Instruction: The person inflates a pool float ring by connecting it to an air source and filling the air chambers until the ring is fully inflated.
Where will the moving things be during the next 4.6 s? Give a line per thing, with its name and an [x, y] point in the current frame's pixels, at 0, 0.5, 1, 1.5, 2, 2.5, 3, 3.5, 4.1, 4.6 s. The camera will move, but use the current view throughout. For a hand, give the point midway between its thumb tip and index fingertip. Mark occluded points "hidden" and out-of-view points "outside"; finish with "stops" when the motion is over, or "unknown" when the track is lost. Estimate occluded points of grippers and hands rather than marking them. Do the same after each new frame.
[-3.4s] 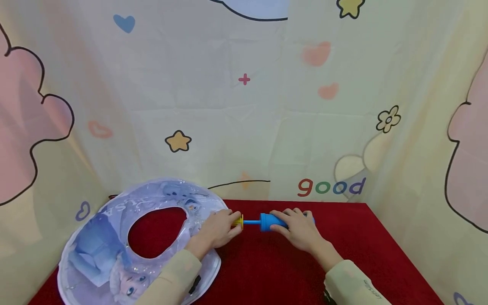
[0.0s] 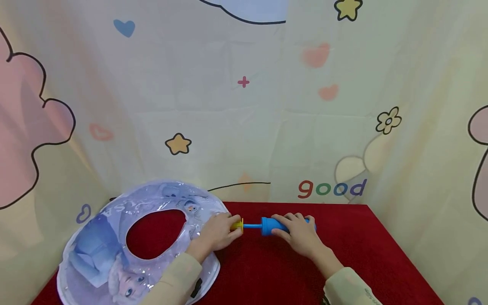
blue hand pump with yellow nozzle: [269, 226] [261, 226] [280, 226] [274, 227] [257, 226] [273, 226] [266, 228] [258, 227] [291, 226] [265, 226]
right hand: [273, 219] [264, 219] [285, 220] [278, 220] [259, 220] [277, 219] [269, 221] [262, 220] [295, 218] [269, 218]

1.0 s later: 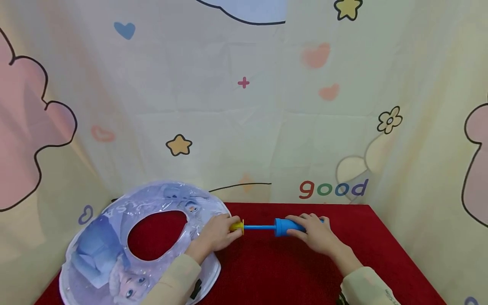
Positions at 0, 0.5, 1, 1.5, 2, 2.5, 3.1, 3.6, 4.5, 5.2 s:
blue hand pump with yellow nozzle: [281, 227] [275, 228] [258, 227] [274, 226] [266, 229] [259, 227] [292, 226] [266, 226] [292, 226] [256, 225]
right hand: [286, 220] [279, 220] [260, 220] [278, 220] [270, 221] [263, 221] [296, 219] [270, 219] [297, 218] [260, 219]

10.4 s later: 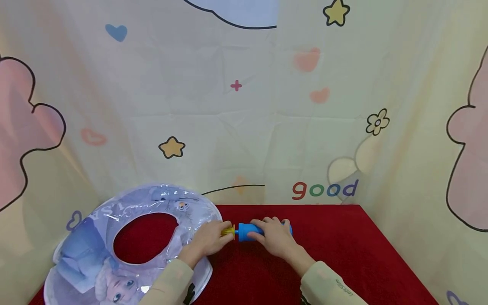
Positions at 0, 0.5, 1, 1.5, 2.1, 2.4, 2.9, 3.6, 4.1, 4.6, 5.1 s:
blue hand pump with yellow nozzle: [250, 230] [279, 229] [269, 228] [247, 229] [277, 227] [284, 230] [254, 229] [273, 229] [281, 228] [252, 228] [269, 229]
right hand: [253, 224] [285, 221] [273, 220] [250, 223] [282, 220] [288, 221] [257, 222] [277, 220] [285, 219] [255, 221] [273, 221]

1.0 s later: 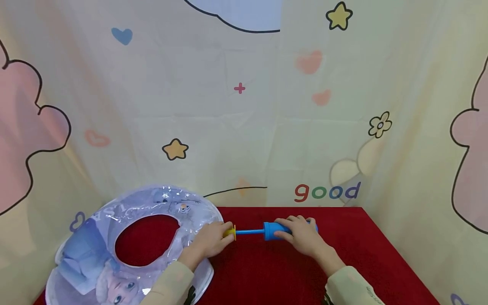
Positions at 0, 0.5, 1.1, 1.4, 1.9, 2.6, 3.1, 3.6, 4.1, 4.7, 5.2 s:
blue hand pump with yellow nozzle: [271, 230] [249, 232] [280, 230] [286, 232] [256, 231] [275, 232] [283, 230] [254, 230] [272, 231] [282, 229] [252, 228]
right hand: [275, 223] [253, 225] [285, 223] [291, 224] [260, 224] [280, 223] [287, 222] [257, 223] [276, 223] [286, 221] [256, 222]

